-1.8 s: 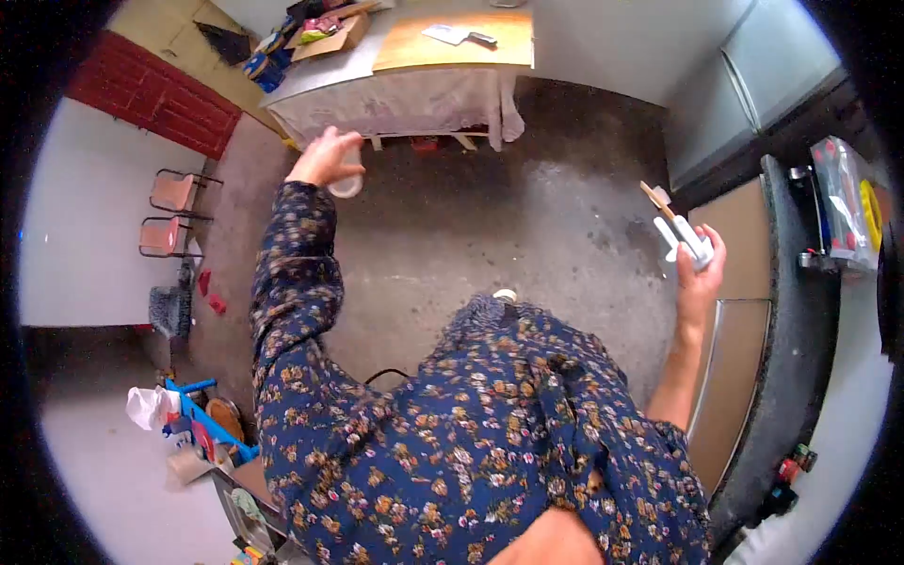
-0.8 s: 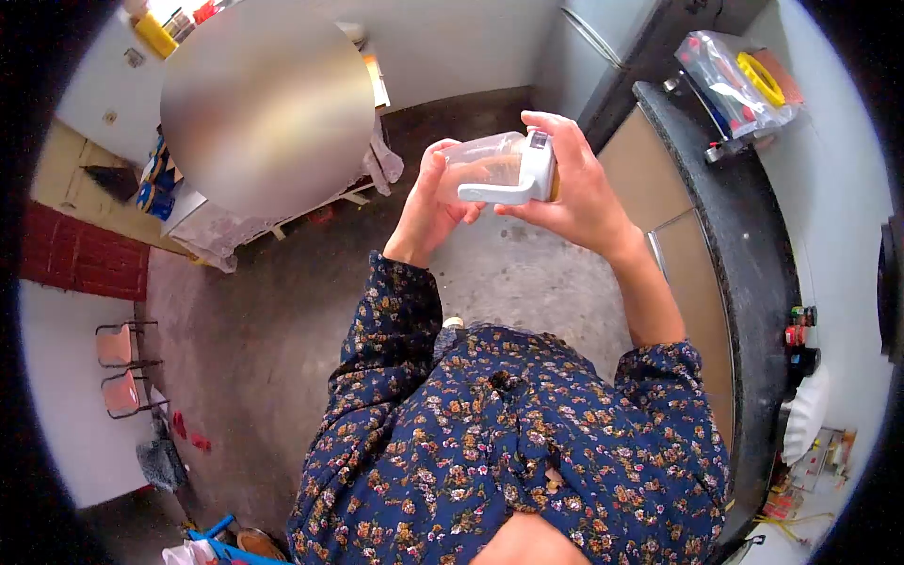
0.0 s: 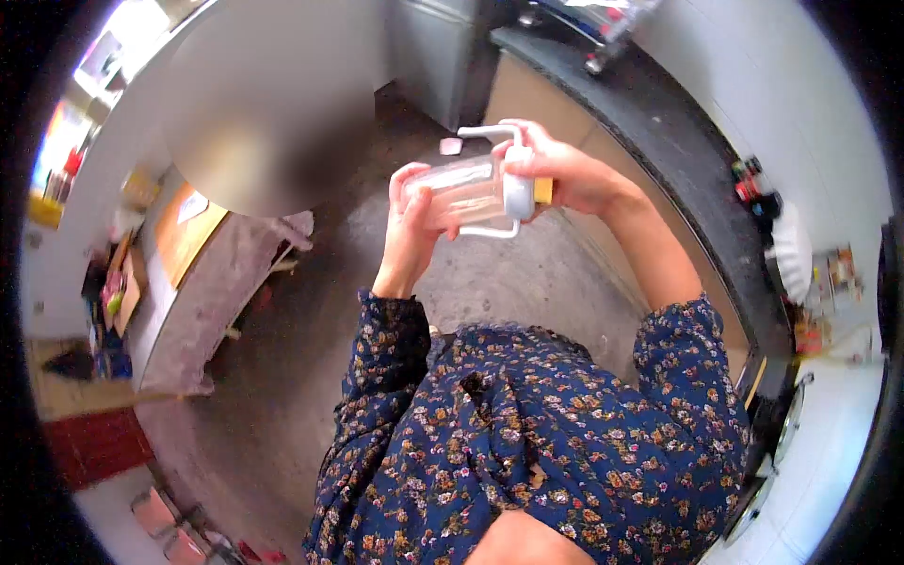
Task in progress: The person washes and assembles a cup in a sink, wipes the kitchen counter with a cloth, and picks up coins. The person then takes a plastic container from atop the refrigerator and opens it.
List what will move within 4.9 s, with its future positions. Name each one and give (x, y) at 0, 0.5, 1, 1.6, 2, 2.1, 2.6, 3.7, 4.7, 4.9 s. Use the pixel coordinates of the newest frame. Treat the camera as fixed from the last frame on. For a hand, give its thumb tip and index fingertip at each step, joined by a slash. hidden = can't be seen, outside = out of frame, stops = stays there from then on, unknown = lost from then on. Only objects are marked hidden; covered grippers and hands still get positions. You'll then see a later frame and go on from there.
clear plastic cup: (458, 194) (537, 204) (578, 240) (587, 225) (625, 254) (627, 264) (617, 260) (611, 251) (662, 260) (620, 238)
white and yellow cup lid with handles: (521, 182) (592, 205) (618, 255) (646, 226) (677, 276) (674, 282) (673, 280) (661, 275) (713, 277) (677, 251)
left hand: (426, 185)/(429, 165) (514, 194)/(519, 183) (555, 215)/(561, 198) (573, 203)/(577, 195) (613, 224)/(625, 223) (618, 234)/(631, 232) (605, 236)/(615, 232) (592, 234)/(592, 214) (615, 234)/(616, 220) (597, 220)/(604, 213)
right hand: (505, 165)/(498, 139) (605, 188)/(592, 179) (629, 229)/(604, 224) (645, 212)/(649, 200) (648, 298)/(693, 237) (658, 288)/(688, 257) (657, 291)/(692, 245) (667, 262)/(666, 243) (700, 251)/(695, 247) (692, 253)/(684, 237)

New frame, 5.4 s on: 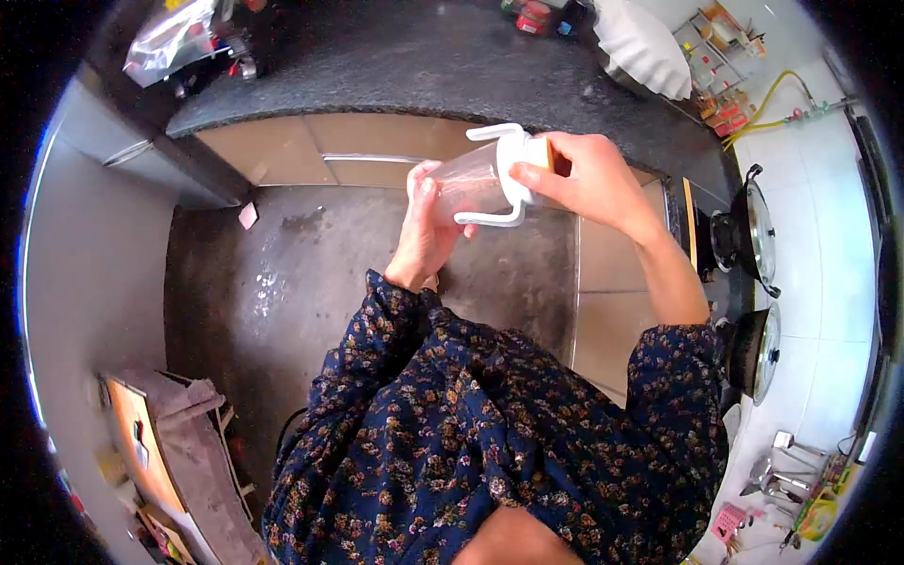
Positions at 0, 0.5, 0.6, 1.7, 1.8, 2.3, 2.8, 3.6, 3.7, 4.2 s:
clear plastic cup: (468, 186) (479, 155) (478, 154) (431, 127) (431, 130) (412, 144) (408, 155) (410, 164) (418, 156) outside
white and yellow cup lid with handles: (524, 167) (544, 147) (539, 142) (473, 103) (473, 112) (446, 125) (447, 127) (475, 125) (480, 116) outside
left hand: (428, 174)/(441, 160) (425, 172)/(438, 147) (424, 169)/(439, 148) (366, 162)/(397, 137) (367, 162)/(399, 139) (360, 170)/(384, 153) (358, 170)/(392, 150) (408, 174)/(374, 144) (418, 171)/(372, 133) (400, 223)/(361, 189)
right hand: (519, 178)/(539, 153) (520, 179)/(559, 156) (519, 163)/(553, 140) (472, 163)/(457, 70) (482, 182)/(433, 74) (462, 178)/(412, 89) (467, 179)/(415, 102) (475, 149)/(456, 87) (485, 136)/(467, 77) outside

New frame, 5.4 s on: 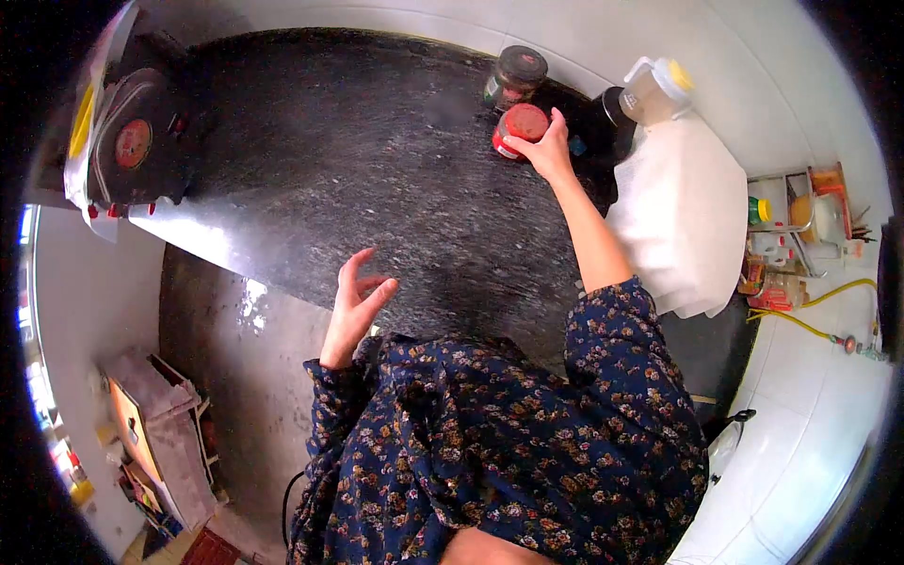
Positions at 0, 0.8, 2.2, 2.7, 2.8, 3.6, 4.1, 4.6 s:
red jar with red lid: (518, 131) (445, 187) (284, 269) (464, 393) (466, 321) (535, 400) (615, 404) (626, 414)
dark jar with green label: (514, 78) (514, 78) (506, 141) (629, 461) (596, 409) (533, 507) (605, 473) (631, 453)
left hand: (390, 283)/(369, 250) (409, 292)/(362, 240) (279, 303)/(310, 221) (419, 388)/(454, 325) (417, 330)/(443, 289) (512, 408)/(548, 376) (596, 418)/(624, 390) (611, 431)/(632, 397)
right hand: (506, 140)/(554, 109) (450, 206)/(469, 155) (529, 128)/(549, 102) (621, 472)/(666, 453) (576, 442)/(619, 435) (534, 509)/(552, 531) (614, 467)/(628, 484) (635, 455)/(656, 462)

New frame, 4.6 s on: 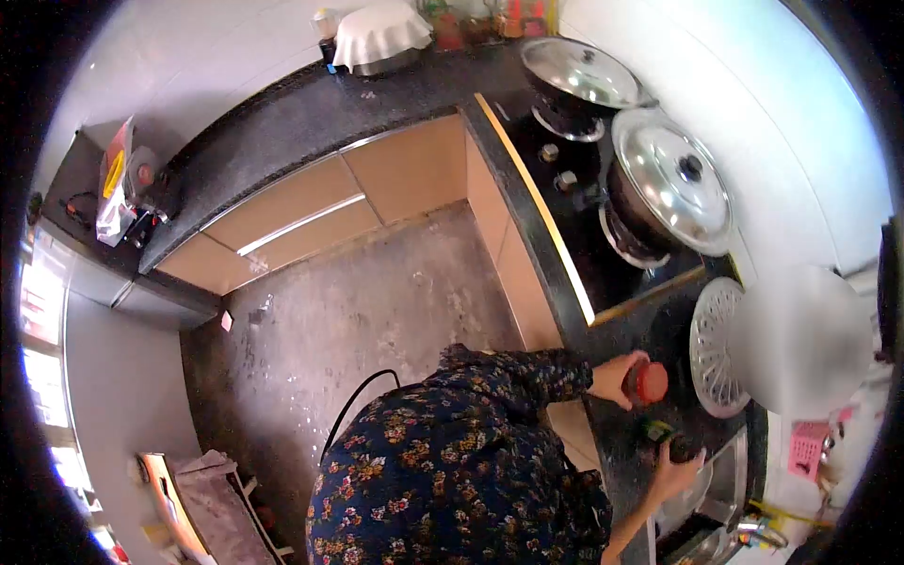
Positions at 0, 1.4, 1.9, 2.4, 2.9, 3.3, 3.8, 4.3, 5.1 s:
red jar with red lid: (644, 381) (649, 408) stops
dark jar with green label: (668, 439) (685, 456) (685, 456) hidden hidden hidden hidden hidden hidden
green and white striped cloth: hidden outside (547, 472) (407, 288) (334, 107) (335, 108) (340, 75) (289, 83) (332, 82)
left hand: (629, 410)/(649, 358) (614, 492)/(613, 451) (477, 450)/(457, 414) (296, 347)/(277, 337) (266, 236)/(249, 237) (242, 210)/(229, 211) (259, 183)/(246, 186) (257, 188)/(243, 196) (259, 182)/(248, 185)
right hand: (672, 441)/(706, 447) (656, 556)/(655, 554) (599, 475)/(585, 456) (457, 270)/(440, 261) (328, 139)/(340, 124) (327, 118)/(348, 102) (335, 73)/(347, 63) (276, 89)/(284, 81) (323, 83)/(327, 71)

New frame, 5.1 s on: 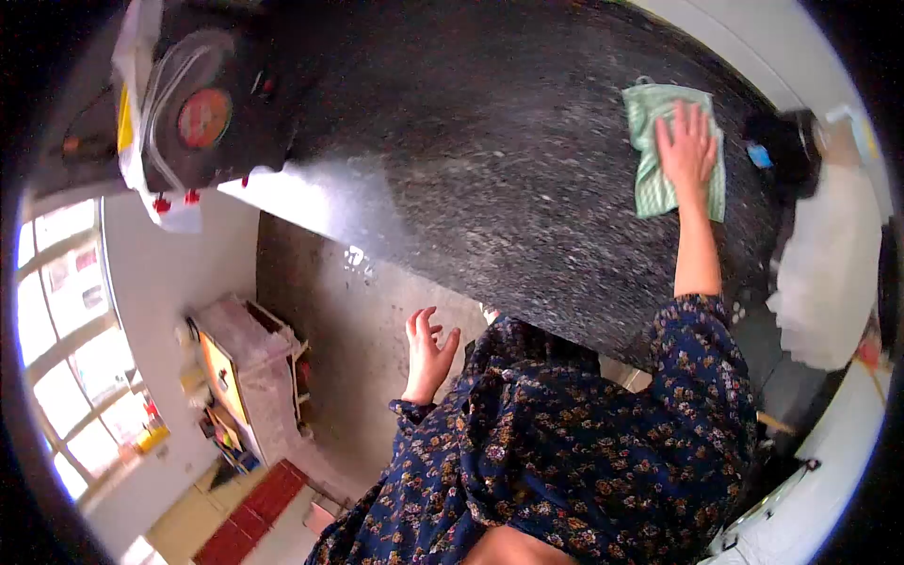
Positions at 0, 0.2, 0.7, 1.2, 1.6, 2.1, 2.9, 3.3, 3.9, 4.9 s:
green and white striped cloth: (675, 150) (600, 89) (480, 264) (676, 179) (415, 14) (376, 42) (418, 185) (451, 140) stops
small silver coins: (737, 312) (737, 312) (737, 312) (737, 312) (737, 312) (737, 312) (737, 312) (737, 312) (737, 312) (613, 172)
left hand: (456, 334)/(431, 309) (435, 356)/(410, 335) (401, 376)/(379, 359) (390, 336)/(369, 316) (368, 322)/(347, 306) (340, 323)/(320, 307) (316, 235)/(310, 213) (339, 223)/(337, 200) (378, 219)/(378, 194) (376, 210)/(374, 187)
right hand: (658, 122)/(678, 100) (568, 63)/(581, 48) (460, 295)/(452, 267) (672, 157)/(698, 156) (395, 13)/outside (357, 48)/(346, 38) (408, 185)/(419, 155) (503, 142)/(509, 132) (619, 164)/(630, 166) (609, 164)/(616, 167)

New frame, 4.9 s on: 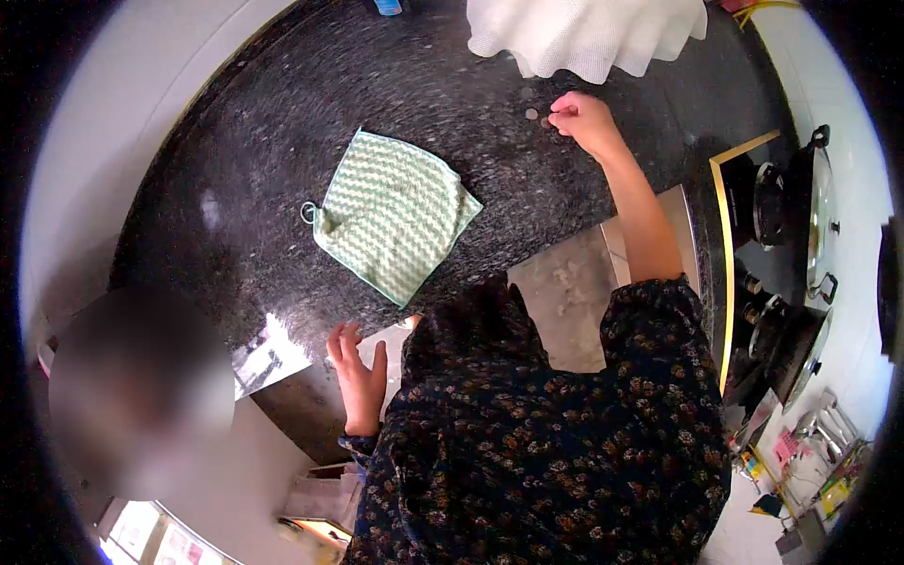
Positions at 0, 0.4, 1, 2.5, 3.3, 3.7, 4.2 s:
small silver coins: (542, 119) (539, 119) (533, 119) hidden (274, 523) (278, 538) hidden
left hand: (380, 345)/(357, 326) (380, 348)/(356, 329) (375, 363)/(350, 347) (370, 377)/(341, 366) (319, 492)/(303, 491) (332, 497)/(328, 497) (245, 519)/(244, 519)
right hand: (549, 117)/(554, 114) (544, 125)/(552, 118) (534, 123)/(540, 120) (519, 76)/(528, 78) (272, 499)/(269, 501) (259, 523)/(268, 526) (195, 505)/(199, 504)

